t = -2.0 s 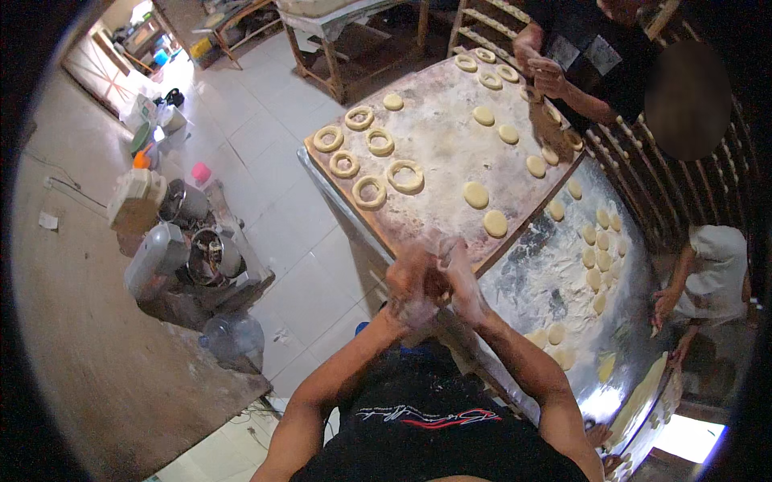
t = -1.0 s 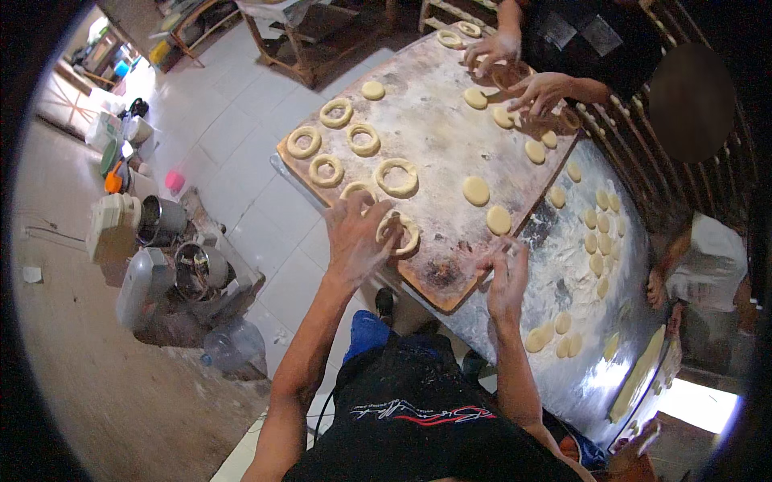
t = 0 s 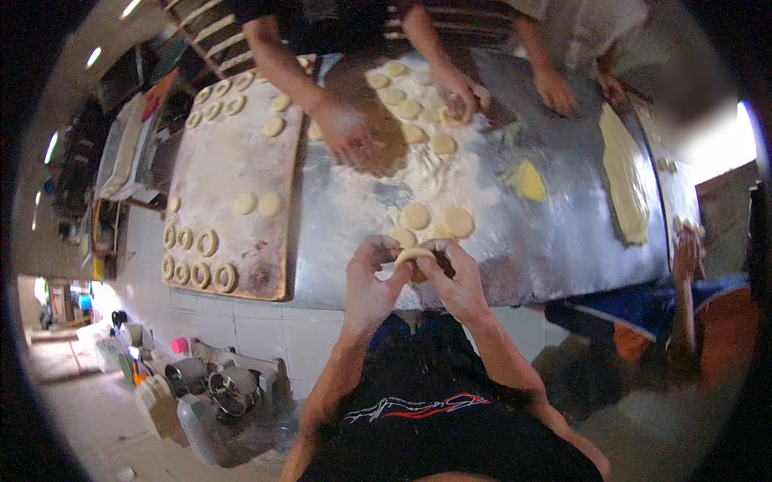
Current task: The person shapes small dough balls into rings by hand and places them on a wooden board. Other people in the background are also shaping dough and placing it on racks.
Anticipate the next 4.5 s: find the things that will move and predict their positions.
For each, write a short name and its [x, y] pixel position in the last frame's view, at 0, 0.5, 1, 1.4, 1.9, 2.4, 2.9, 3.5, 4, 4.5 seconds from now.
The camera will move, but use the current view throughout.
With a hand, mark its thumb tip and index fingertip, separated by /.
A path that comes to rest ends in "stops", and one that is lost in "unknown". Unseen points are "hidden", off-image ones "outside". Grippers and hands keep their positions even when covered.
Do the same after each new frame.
round dough piece: [414, 255] [392, 217] [349, 225] [366, 220] [332, 227] [301, 235] [306, 269] [261, 292] [262, 266] [261, 276]
left hand: [411, 260]/[396, 244] [373, 225]/[340, 164] [299, 186]/[305, 177] [357, 236]/[348, 200] [314, 228]/[285, 211] [282, 219]/[278, 202] [271, 251]/[257, 228] [236, 280]/[220, 255] [234, 249]/[229, 234] [328, 253]/[323, 231]
right hand: [420, 261]/[419, 252] [403, 221]/[398, 197] [345, 225]/[353, 193] [375, 217]/[374, 197] [352, 260]/[344, 219] [304, 243]/[300, 213] [313, 275]/[309, 250] [253, 288]/[255, 257] [278, 256]/[284, 228] [443, 299]/[450, 285]

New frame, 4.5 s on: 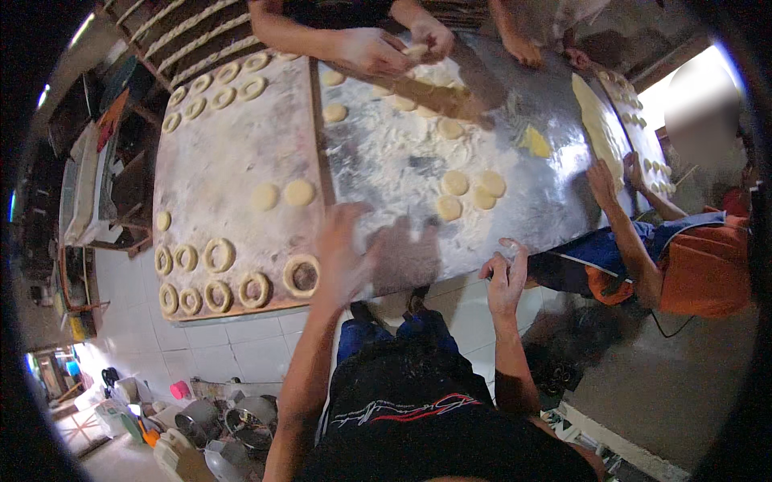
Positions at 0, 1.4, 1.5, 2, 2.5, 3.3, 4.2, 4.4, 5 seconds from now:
round dough piece: [449, 207] [413, 193] [414, 202] [446, 206] [411, 241] [300, 235] stops
round dough piece: [299, 193] [299, 193] [299, 193] [299, 193] [299, 193] [299, 193] [404, 163] [413, 161] [427, 170]
left hand: [381, 232]/[371, 211] [363, 167]/[343, 151] [366, 170]/[342, 145] [399, 185]/[385, 164] [368, 223]/[360, 208] [262, 203]/[249, 191] [394, 161]/[381, 153] [413, 162]/[401, 157] [405, 168]/[381, 108]
right hand: [497, 255]/[499, 241] [414, 205]/[416, 174] [413, 218]/[412, 179] [465, 187]/[447, 184] [422, 211]/[403, 220] [317, 189]/[321, 163] [444, 167]/[458, 153] [452, 169]/[460, 160] [424, 167]/[437, 149]

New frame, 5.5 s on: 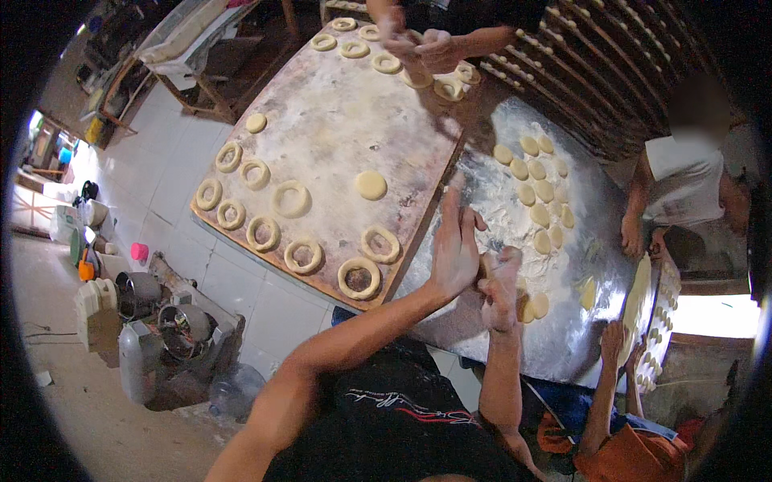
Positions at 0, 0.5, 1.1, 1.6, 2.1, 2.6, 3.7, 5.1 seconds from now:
round dough piece: [486, 265] [503, 298] [448, 284] [334, 225] [347, 216] [333, 218] stops
round dough piece: [370, 184] [370, 184] [370, 184] [370, 184] [370, 184] [370, 184] [506, 236] [514, 265]
left hand: [468, 215]/[453, 182] [499, 258]/[492, 225] [435, 247]/[429, 215] [322, 200]/[318, 175] [354, 228]/[356, 196] [325, 214]/[329, 182] [470, 239]/[467, 219] [507, 240]/[498, 215]
right hand: [488, 278]/[510, 256] [537, 287]/[521, 278] [450, 289]/[452, 264] [337, 212]/[349, 193] [411, 244]/[429, 230] [372, 242]/[382, 225] [513, 243]/[535, 232] [502, 276]/[527, 263]

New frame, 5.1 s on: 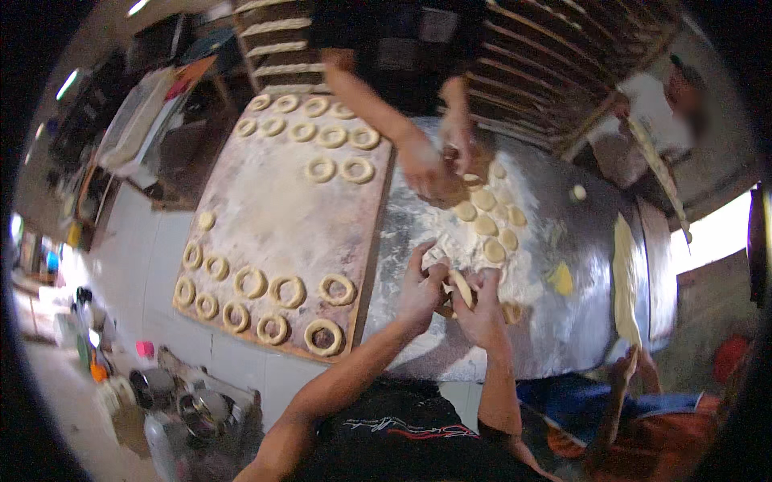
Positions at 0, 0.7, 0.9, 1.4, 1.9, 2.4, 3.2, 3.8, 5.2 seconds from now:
round dough piece: [460, 287] [470, 313] [471, 325] [401, 306] [352, 264] [349, 251] stops
round dough piece: [480, 302] [480, 302] [480, 302] [480, 302] [480, 302] [480, 302] [488, 315] [448, 293] [311, 265]
left hand: [447, 265]/[436, 242] [432, 281]/[425, 264] [453, 282]/[442, 248] [380, 260]/[372, 240] [328, 232]/[347, 229] [344, 252]/[345, 228] [492, 319]/[489, 295] [427, 270]/[412, 237] [306, 265]/[303, 239]
right hand: [454, 300]/[476, 279] [481, 333]/[487, 296] [476, 335]/[481, 301] [406, 300]/[411, 282] [351, 246]/[350, 234] [430, 291]/[434, 277] [494, 319]/[491, 306] [447, 302]/[463, 278] [320, 263]/[318, 237]

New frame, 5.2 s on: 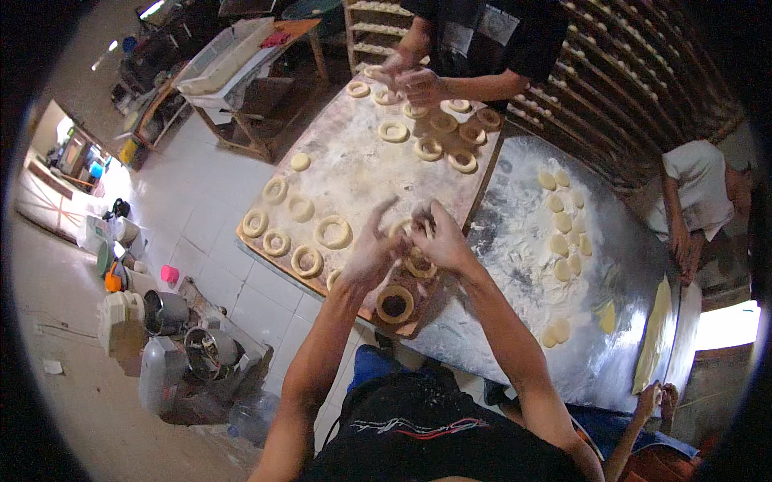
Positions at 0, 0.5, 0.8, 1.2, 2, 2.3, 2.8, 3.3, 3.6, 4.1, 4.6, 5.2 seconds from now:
round dough piece: [405, 231] [399, 218] [394, 214] stops
round dough piece: [549, 337] [549, 337] [549, 337] [548, 338] [527, 289] [516, 291] [512, 308] [438, 287] [364, 209] [360, 202] [345, 194] [345, 194]
left hand: [404, 229]/[402, 206] [394, 212]/[391, 201] [488, 261]/[486, 238] [542, 340]/[538, 327] [526, 290]/[534, 249] [494, 250]/[478, 225] [480, 270]/[468, 247] [433, 268]/[429, 233] [358, 219]/[345, 186] [359, 195]/[353, 188] [550, 327]/[548, 312] [560, 330]/[558, 307]
right hand: [412, 233]/[416, 208] [467, 247]/[486, 223] [479, 339]/[487, 336] [554, 368]/[558, 365] [531, 296]/[547, 279] [514, 304]/[534, 286] [526, 313]/[523, 297] [440, 277]/[436, 266] [367, 216]/[377, 194] [441, 220]/[464, 198] [521, 376]/[528, 373] [566, 336]/[563, 322]

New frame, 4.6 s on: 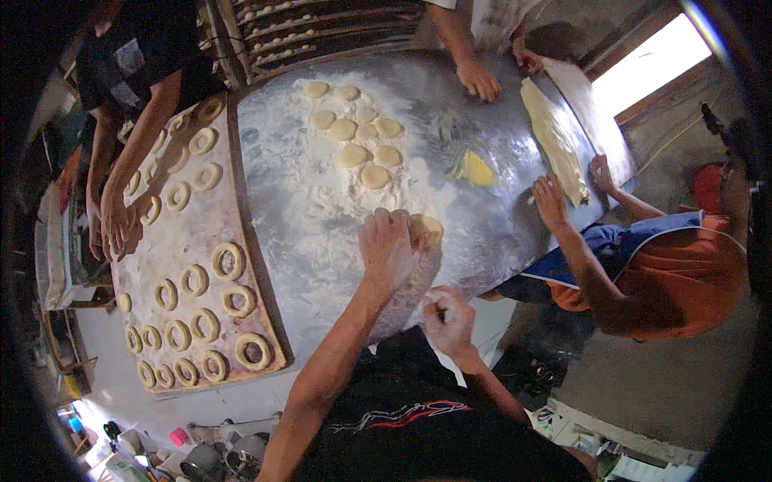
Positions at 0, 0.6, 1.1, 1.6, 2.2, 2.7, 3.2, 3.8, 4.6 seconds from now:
round dough piece: [425, 230] [408, 238] [354, 220] [343, 259] [229, 314] [132, 318] [147, 305] stops
round dough piece: [124, 301] [124, 301] [124, 301] [124, 301] [124, 301] [124, 301] [127, 355] [372, 217] [353, 231]
left hand: [416, 235]/[401, 223] [417, 240]/[394, 222] [333, 238]/[305, 184] [286, 252]/[250, 235] [200, 309]/[194, 302] [124, 313]/[111, 315] [128, 346]/[120, 343] [373, 224]/[360, 214] [332, 244]/[304, 197]
right hand: [426, 303]/[431, 295] [425, 245]/[416, 228] [358, 218]/[353, 199] [354, 276]/[337, 239] [208, 309]/[206, 297] [143, 267]/[136, 235] [154, 301]/[152, 279] [422, 235]/[435, 216] [357, 227]/[359, 213]

